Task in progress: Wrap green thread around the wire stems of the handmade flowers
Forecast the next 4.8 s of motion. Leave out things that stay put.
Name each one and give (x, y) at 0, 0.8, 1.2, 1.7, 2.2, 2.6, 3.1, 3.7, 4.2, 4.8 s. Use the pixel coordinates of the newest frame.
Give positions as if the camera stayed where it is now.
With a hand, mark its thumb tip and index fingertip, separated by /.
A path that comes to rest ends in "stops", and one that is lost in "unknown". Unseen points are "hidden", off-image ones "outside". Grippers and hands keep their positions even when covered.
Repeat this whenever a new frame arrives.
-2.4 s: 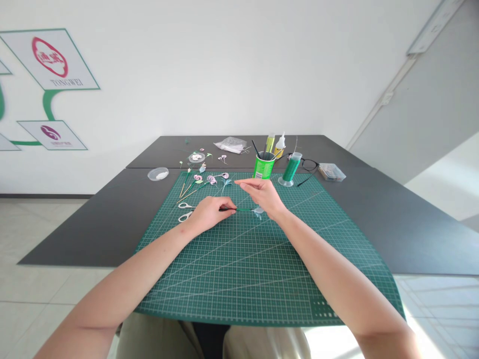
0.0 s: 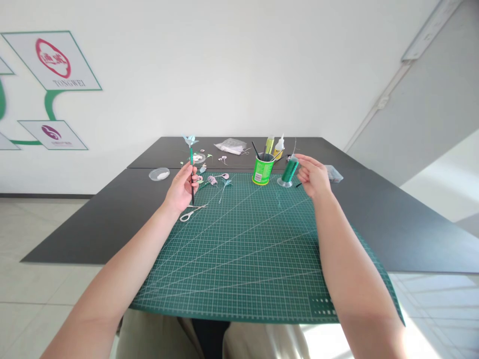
pale blue flower on a green and black stem: (192, 168) (198, 169) (201, 172) (205, 173) (206, 174) (208, 175) (218, 181) (225, 184) (229, 185) (223, 185)
loose scrap of green thread: (279, 197) hidden hidden hidden hidden hidden (342, 196) stops
left hand: (195, 165)/(192, 163) (200, 170)/(199, 166) (205, 173)/(204, 169) (207, 176)/(206, 171) (208, 177)/(207, 172) (210, 178)/(210, 175) (221, 185)/(220, 183) (226, 189)/(225, 187) (230, 190)/(228, 189) (225, 188)/(223, 188)

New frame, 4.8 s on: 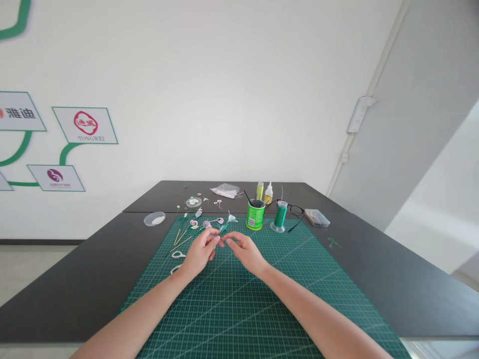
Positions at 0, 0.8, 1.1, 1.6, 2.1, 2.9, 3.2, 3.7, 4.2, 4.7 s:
pale blue flower on a green and black stem: (220, 231) (221, 233) (224, 242) (219, 237) (206, 225) (232, 251) (236, 257) (239, 266) (239, 266) (233, 247)
left hand: (222, 236)/(220, 235) (222, 239)/(221, 238) (225, 246)/(224, 246) (219, 242)/(218, 244) (206, 230)/(208, 229) (227, 252)/(232, 251) (230, 258)/(236, 258) (234, 265)/(239, 271) (235, 268)/(238, 271) (231, 250)/(230, 250)
right hand: (224, 239)/(222, 243) (228, 243)/(225, 248) (235, 239)/(233, 244) (236, 242)/(237, 249) (233, 239)/(235, 245) (244, 228)/(237, 228) (244, 228)/(234, 225) (243, 231)/(232, 228) (241, 230)/(234, 228) (242, 238)/(234, 238)

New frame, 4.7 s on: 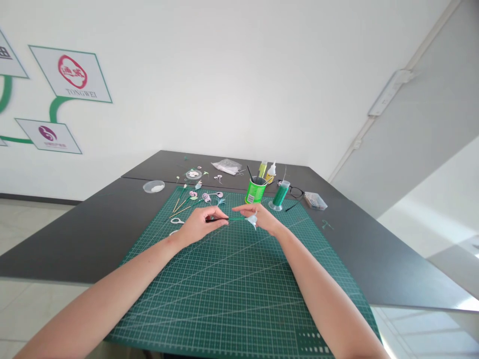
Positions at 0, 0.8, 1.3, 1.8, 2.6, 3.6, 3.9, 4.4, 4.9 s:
pale blue flower on a green and black stem: (230, 218) (214, 204) (216, 207) (219, 215) (231, 231) (233, 232) (233, 230) (225, 209) (214, 198)
left hand: (227, 221)/(226, 221) (212, 207)/(214, 207) (216, 210)/(216, 214) (218, 214)/(217, 223) (228, 232)/(231, 234) (229, 232)/(231, 235) (230, 232)/(229, 234) (222, 213)/(221, 213) (214, 204)/(214, 203)
right hand: (239, 212)/(231, 211) (235, 234)/(227, 236) (239, 231)/(231, 235) (241, 232)/(235, 238) (241, 209)/(232, 208) (241, 206)/(233, 205) (242, 206)/(233, 204) (240, 214)/(233, 215) (235, 227)/(229, 229)

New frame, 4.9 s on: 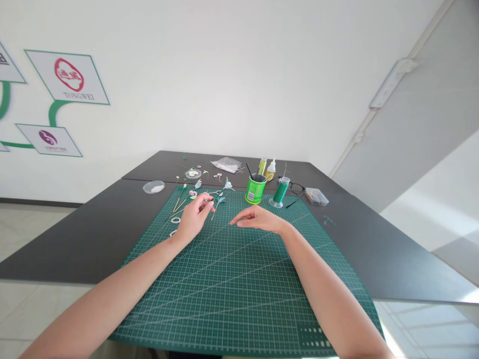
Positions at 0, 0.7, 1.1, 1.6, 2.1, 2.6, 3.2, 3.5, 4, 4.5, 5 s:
pale blue flower on a green and black stem: (213, 196) (222, 213) (227, 221) (232, 230) (233, 227) (231, 219) (231, 215) (230, 216) (228, 212) (220, 201) (218, 201)
left hand: (213, 203)/(213, 201) (218, 216)/(220, 217) (222, 224)/(226, 226) (228, 231)/(228, 233) (229, 229)/(228, 231) (227, 221)/(227, 220) (226, 219)/(227, 220) (225, 218)/(226, 218) (224, 215)/(224, 214) (220, 205)/(221, 204) (219, 203)/(220, 204)
right hand: (235, 225)/(230, 227) (242, 215)/(230, 221) (244, 205)/(228, 208) (242, 198)/(230, 199) (241, 194)/(232, 202) (242, 195)/(232, 209) (247, 190)/(232, 211) (249, 189)/(233, 212) (246, 190)/(234, 216) (248, 189)/(230, 213) (244, 197)/(244, 201)

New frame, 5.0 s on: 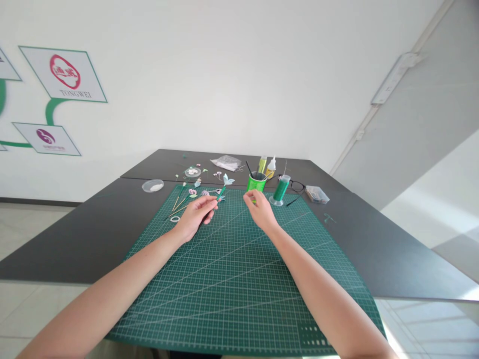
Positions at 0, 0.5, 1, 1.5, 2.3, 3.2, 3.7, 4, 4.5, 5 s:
pale blue flower on a green and black stem: (217, 199) (218, 199) (203, 192) (197, 188) (207, 195) (218, 203) (217, 202) (224, 213) (231, 225) (232, 226)
left hand: (218, 201)/(219, 202) (219, 201)/(219, 202) (205, 191)/(208, 188) (201, 187)/(202, 185) (209, 194)/(210, 194) (220, 203)/(219, 202) (219, 205)/(217, 204) (221, 215)/(220, 217) (227, 224)/(229, 226) (229, 227)/(230, 232)
right hand: (244, 195)/(244, 199) (224, 210)/(218, 207) (264, 189)/(265, 189) (291, 182)/(290, 181) (311, 181)/(306, 181) (228, 202)/(220, 205) (227, 212)/(224, 216) (235, 210)/(230, 214) (236, 204)/(228, 205) (238, 204)/(230, 203)

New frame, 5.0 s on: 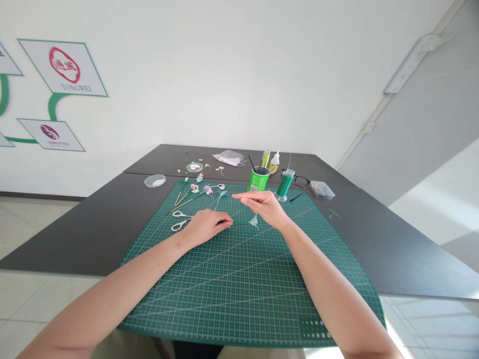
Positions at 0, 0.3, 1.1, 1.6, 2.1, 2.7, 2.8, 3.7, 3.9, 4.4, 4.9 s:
pale blue flower on a green and black stem: (234, 221) (237, 224) (239, 225) (238, 220) (224, 205) (219, 201) (219, 201) (220, 203) stops
left hand: (231, 223)/(232, 227) (233, 225)/(234, 228) (233, 227)/(232, 229) (231, 221)/(235, 222) (217, 208)/(220, 208) (213, 204)/(217, 204) (213, 204)/(216, 204) (215, 206)/(218, 206) (219, 206)/(220, 206) stops
right hand: (240, 199)/(232, 198) (240, 197)/(233, 196) (242, 195)/(236, 194) (243, 196)/(238, 196) (246, 190)/(230, 190) (244, 193)/(232, 194) (244, 194)/(234, 193) (247, 202)/(242, 192) (248, 201)/(241, 199) (241, 201)/(236, 195) (242, 195)/(236, 202)

